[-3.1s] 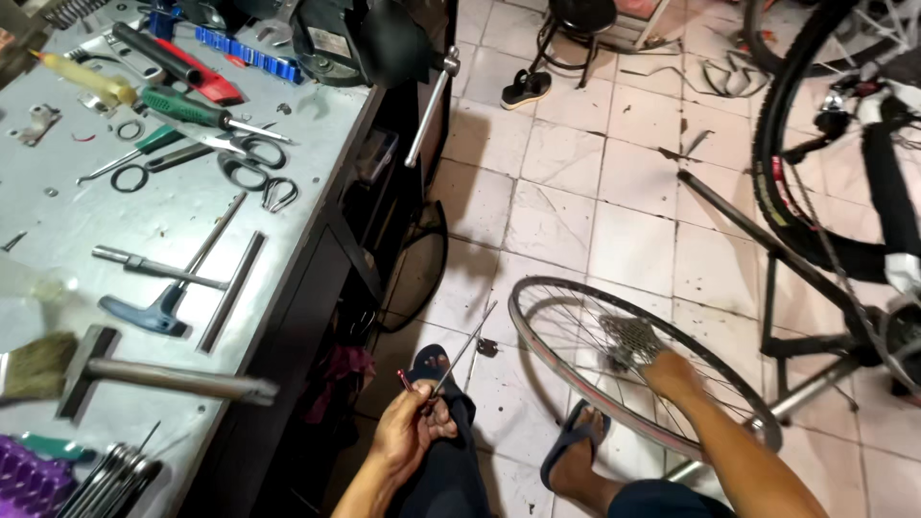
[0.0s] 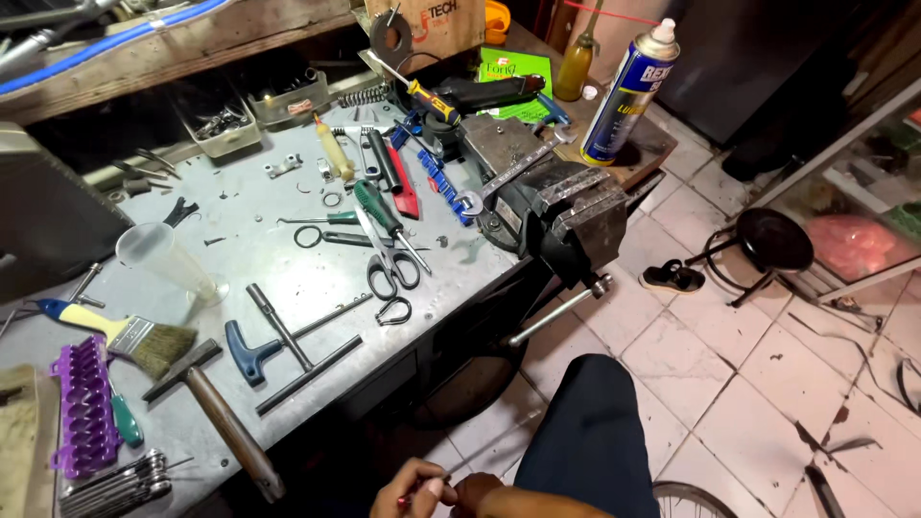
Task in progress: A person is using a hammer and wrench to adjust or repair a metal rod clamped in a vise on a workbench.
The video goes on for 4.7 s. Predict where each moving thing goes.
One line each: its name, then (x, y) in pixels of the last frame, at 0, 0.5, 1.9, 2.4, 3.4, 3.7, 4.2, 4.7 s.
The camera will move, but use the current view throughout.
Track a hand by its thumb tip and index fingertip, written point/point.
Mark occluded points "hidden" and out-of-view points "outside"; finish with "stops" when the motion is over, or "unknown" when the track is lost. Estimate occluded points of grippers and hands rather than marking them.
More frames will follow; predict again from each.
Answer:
thin metal skewer rod with red lever: (436, 485) (486, 172) (471, 161) (465, 164) (471, 159) (470, 161) (486, 149) (452, 164)
left hand: (442, 485)/(449, 486) (449, 182)/(449, 193) (448, 173)/(449, 190) (442, 175)/(444, 192) (441, 183)/(436, 181) (444, 186)/(437, 181) (451, 171)/(446, 169) (425, 183)/(429, 184)

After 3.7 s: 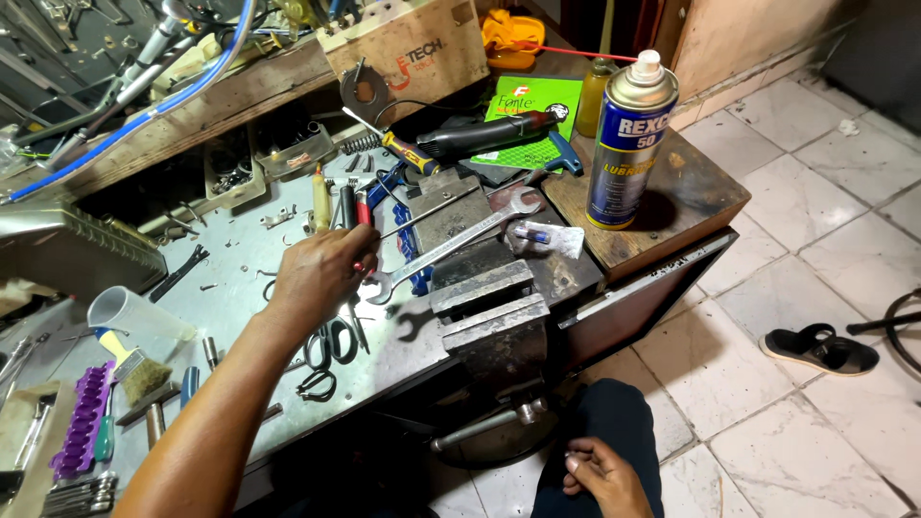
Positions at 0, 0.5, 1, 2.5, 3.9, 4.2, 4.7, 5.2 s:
thin metal skewer rod with red lever: (413, 222) (415, 215) (338, 244) (324, 275) (319, 394) (290, 394) (326, 370) (339, 426)
hammer with wooden handle: (155, 423) (155, 423) (155, 423) (167, 439) (351, 313) (372, 286) (402, 290) (372, 343)
left hand: (375, 251)/(370, 246) (378, 238)/(378, 233) (314, 262)/(317, 264) (309, 318)/(318, 321) (314, 453)/(323, 433) (271, 457)/(268, 446) (294, 429)/(317, 441) outside/(307, 467)
right hand: (572, 462)/(568, 450) (446, 398)/(433, 350) (329, 294)/(307, 268) (144, 475)/(154, 448) (274, 327)/(301, 335) (299, 292)/(307, 297) (332, 304)/(324, 296) (320, 368)/(327, 376)

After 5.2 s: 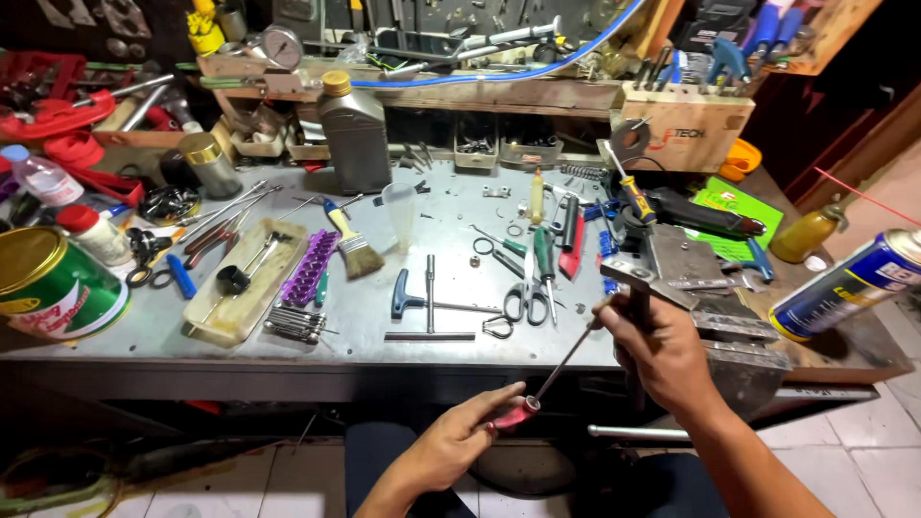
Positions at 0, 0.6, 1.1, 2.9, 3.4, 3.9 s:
thin metal skewer rod with red lever: (563, 364) (468, 379) (419, 414) hidden (430, 370) (425, 381)
hammer with wooden handle: (638, 317) (522, 337) (490, 291) (463, 278) (467, 278) (478, 287)
left hand: (499, 424)/(519, 382) (451, 398)/(467, 403) (404, 425)/(411, 419) unknown
right hand: (604, 313)/(598, 322) (508, 341)/(510, 343) (479, 290)/(477, 277) (449, 330)/(473, 324) (464, 295)/(485, 299) (473, 297)/(478, 297)

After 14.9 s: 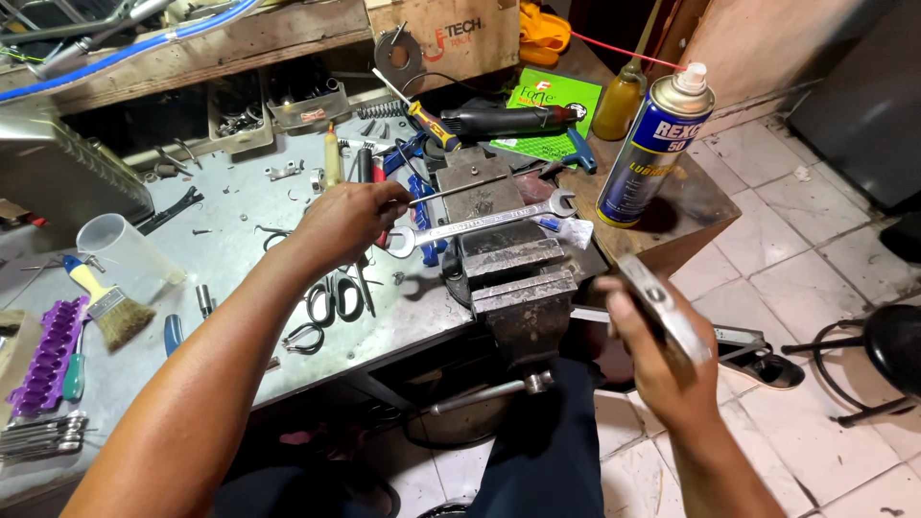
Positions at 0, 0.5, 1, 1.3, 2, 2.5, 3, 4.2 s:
hammer with wooden handle: (651, 324) (551, 451) (576, 448) (582, 456) (628, 244) (519, 156) (515, 159) (649, 305)
left hand: (403, 209)/(406, 207) (411, 208)/(415, 203) (417, 202)/(410, 197) (418, 199)/(411, 198) (407, 212)/(401, 216) (402, 210)/(402, 211) (394, 216)/(402, 211) (397, 224)/(398, 227)
right hand: (608, 303)/(598, 293) (530, 447)/(536, 466) (560, 442)/(547, 436) (566, 451)/(559, 456) (633, 252)/(631, 220) (527, 178)/(521, 143) (531, 178)/(508, 146) (620, 328)/(629, 296)

